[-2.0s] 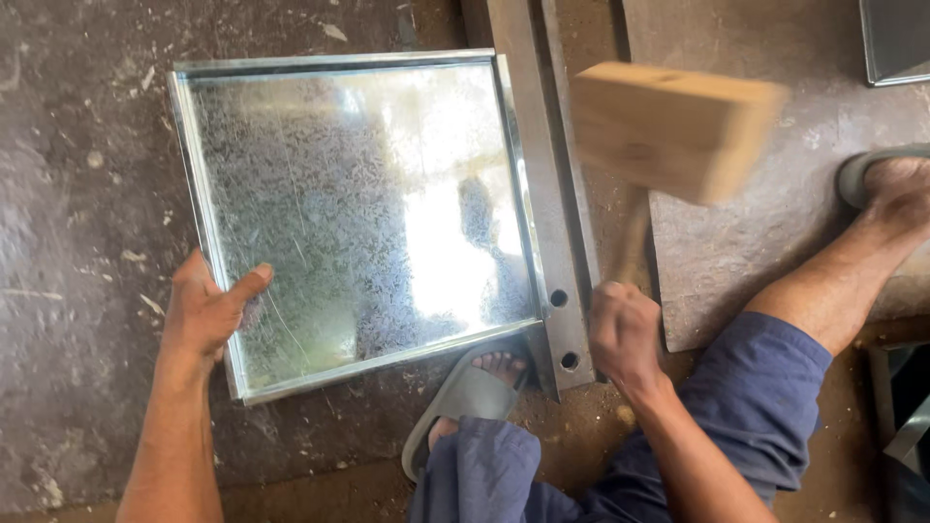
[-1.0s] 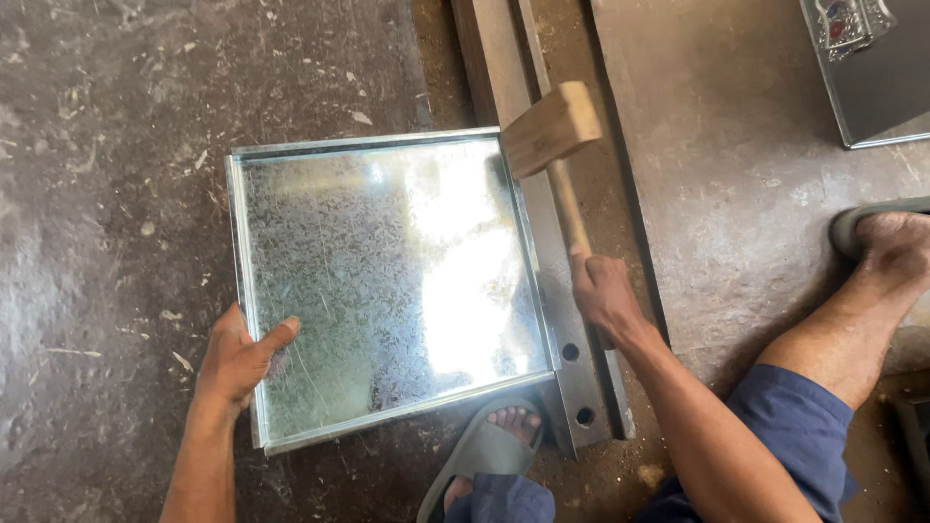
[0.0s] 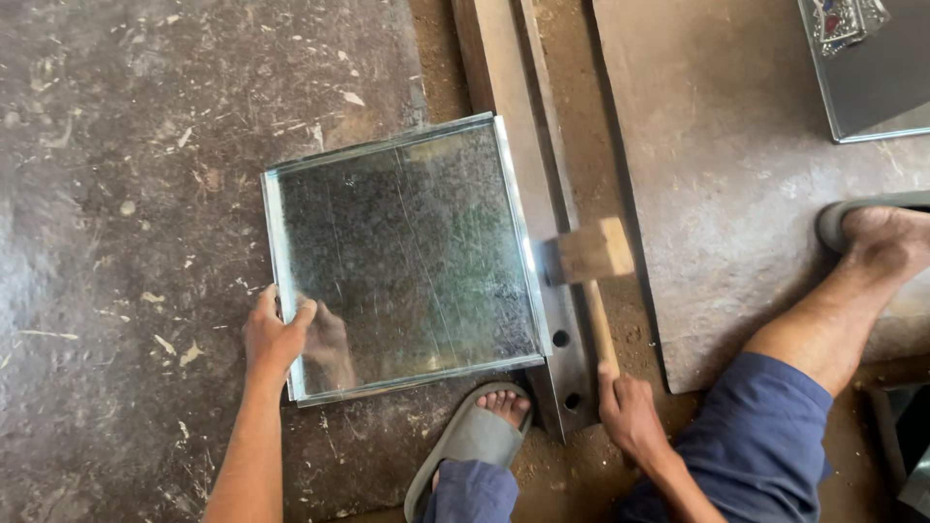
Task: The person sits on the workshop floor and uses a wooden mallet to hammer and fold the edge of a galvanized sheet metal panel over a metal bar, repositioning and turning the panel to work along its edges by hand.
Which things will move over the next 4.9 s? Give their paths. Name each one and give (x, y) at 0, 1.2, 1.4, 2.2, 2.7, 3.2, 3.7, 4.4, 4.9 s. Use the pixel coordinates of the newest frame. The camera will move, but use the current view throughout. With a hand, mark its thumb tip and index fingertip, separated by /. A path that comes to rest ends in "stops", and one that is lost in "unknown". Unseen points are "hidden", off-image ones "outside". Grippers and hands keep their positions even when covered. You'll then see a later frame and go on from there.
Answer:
wooden mallet: (587, 254) (740, 350) (597, 338) (756, 340) (597, 221) (694, 82) (649, 99) (573, 128) (625, 167)
square galvanized sheet metal panel: (404, 261) (404, 265) (402, 265) (407, 270) (408, 268) (410, 282) stops
left hand: (319, 293)/(268, 269) (534, 257)/(535, 248) (533, 258)/(533, 249) (537, 257)/(532, 248) (533, 239)/(505, 198) (537, 257)/(510, 218) (537, 256)/(508, 217) (539, 252)/(508, 214) (498, 241)/(472, 206)
right hand: (603, 367)/(613, 402) (664, 478)/(647, 495) (625, 469)/(627, 482) (684, 470)/(654, 488) (613, 322)/(606, 356) (624, 254)/(604, 284) (597, 236)/(589, 270) (588, 241)/(584, 274) (616, 307)/(601, 335)

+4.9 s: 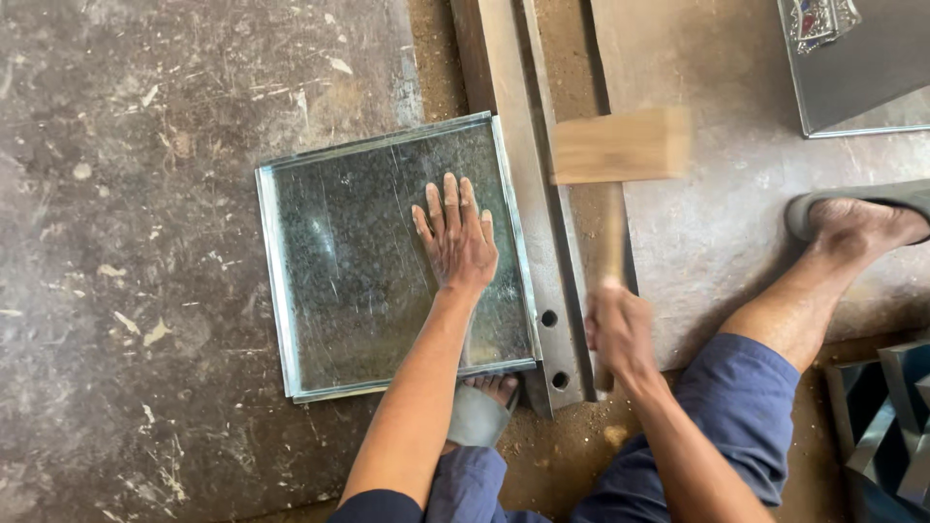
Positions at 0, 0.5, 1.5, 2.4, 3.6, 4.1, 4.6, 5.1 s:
wooden mallet: (619, 147) (761, 249) (667, 320) (646, 257) (754, 177) (618, 150) (625, 113) (663, 192)
left hand: (487, 220)/(463, 184) (490, 217)/(465, 180) (488, 221)/(465, 184) (494, 220)/(469, 181) (493, 220)/(468, 179) (491, 223)/(465, 181) (492, 218)/(467, 176) (479, 264)/(472, 244)
right hand: (606, 287)/(590, 314) (625, 359)/(609, 376) (641, 434)/(623, 464) (638, 367)/(623, 393) (634, 284)/(616, 306) (606, 255)/(591, 283) (594, 229)/(593, 254) (653, 292)/(660, 301)

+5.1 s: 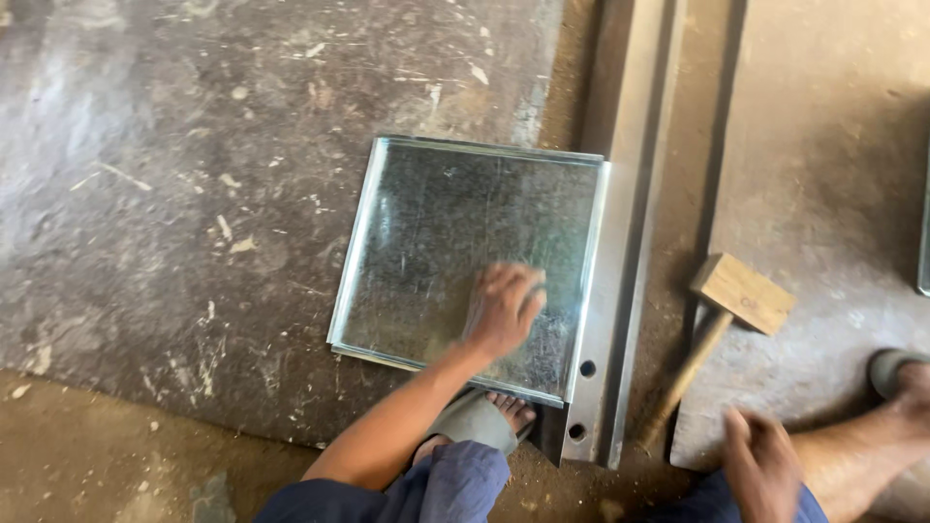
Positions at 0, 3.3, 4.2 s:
square galvanized sheet metal panel: (469, 266) outside hidden
left hand: (541, 295)/(541, 275) (342, 406)/(332, 385) (554, 407)/(550, 393)
right hand: (700, 387)/(703, 398) (776, 466)/(784, 473) outside

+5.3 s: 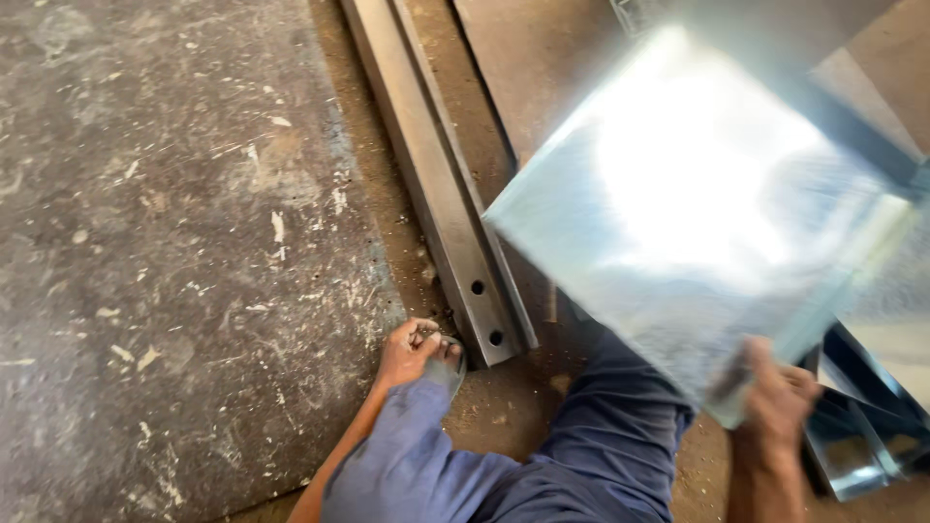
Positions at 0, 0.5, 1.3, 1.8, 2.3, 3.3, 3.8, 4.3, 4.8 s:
wooden mallet: (554, 176) (554, 176) (554, 176) (554, 176) (558, 179) (482, 282) (521, 227) (607, 282) (500, 275)
square galvanized sheet metal panel: (705, 211) (389, 237) (327, 220) (317, 255) (294, 280) (287, 267) (288, 240) (282, 258) (275, 252)
left hand: (444, 328)/(444, 320) (371, 326)/(397, 320) (409, 341)/(411, 321) (462, 305)/(452, 288) (461, 310)/(464, 310) (458, 312)/(459, 303) (454, 312)/(452, 299) (452, 313)/(454, 309) (452, 317)/(450, 311)
right hand: (760, 349)/(747, 372) (482, 252)/(498, 276) (440, 237)/(456, 259) (436, 233)/(453, 259) (534, 260)/(549, 258) (515, 360)/(521, 379) (522, 323)/(519, 352) (541, 367)/(533, 393) (525, 373)/(529, 402)

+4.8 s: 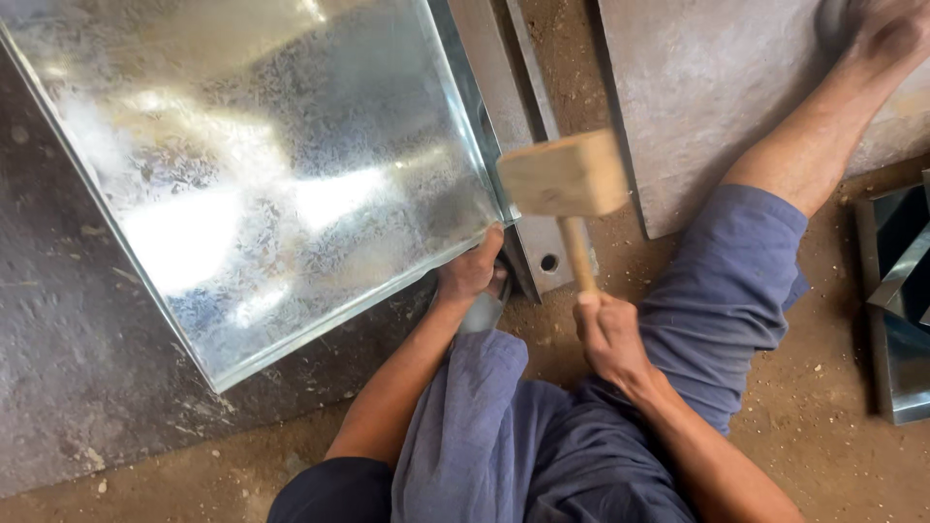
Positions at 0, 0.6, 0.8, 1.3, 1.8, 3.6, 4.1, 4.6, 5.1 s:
wooden mallet: (562, 176) (547, 71) (543, 45) (532, 45) outside outside outside outside outside
square galvanized sheet metal panel: (262, 153) (289, 168) (336, 159) (324, 123) (325, 119) (335, 135) (300, 133) (310, 145) (302, 139)
left hand: (498, 232)/(496, 224) (518, 244)/(517, 233) (438, 250)/(449, 217) outside outside outside outside (59, 10)/outside (72, 21)/outside
right hand: (587, 306)/(587, 334) (530, 213)/(548, 239) (497, 198)/(512, 204) (487, 186)/(504, 195) (544, 150)/(570, 172) (576, 174)/(580, 200) (543, 98)/(544, 134) (580, 55)/(558, 105) (538, 59)/(539, 104)

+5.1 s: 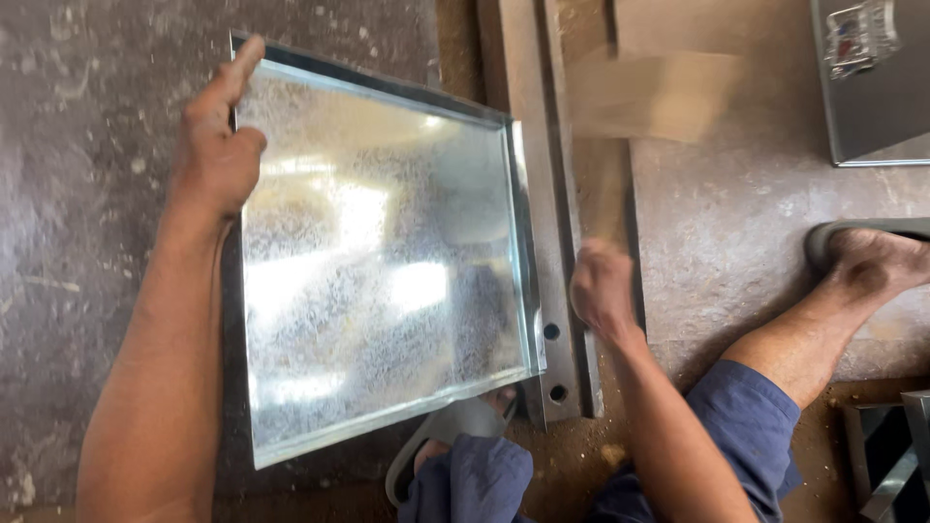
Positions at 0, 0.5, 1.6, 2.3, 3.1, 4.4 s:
wooden mallet: (651, 96) (580, 210) (585, 156) (578, 270) (592, 355) (663, 215)
square galvanized sheet metal panel: (385, 250) (367, 270) (381, 251) (389, 244) (391, 253) (399, 235)
left hand: (257, 135)/(262, 36) (267, 168)/(248, 144) (290, 274)/(269, 243) (310, 278)/(303, 257) (318, 283)/(308, 261) (322, 269)/(303, 251)
right hand: (587, 236)/(578, 266) (529, 331)/(554, 357) (594, 306)/(588, 331) (599, 412)/(596, 435) (602, 481)/(594, 493) (603, 360)/(603, 376)

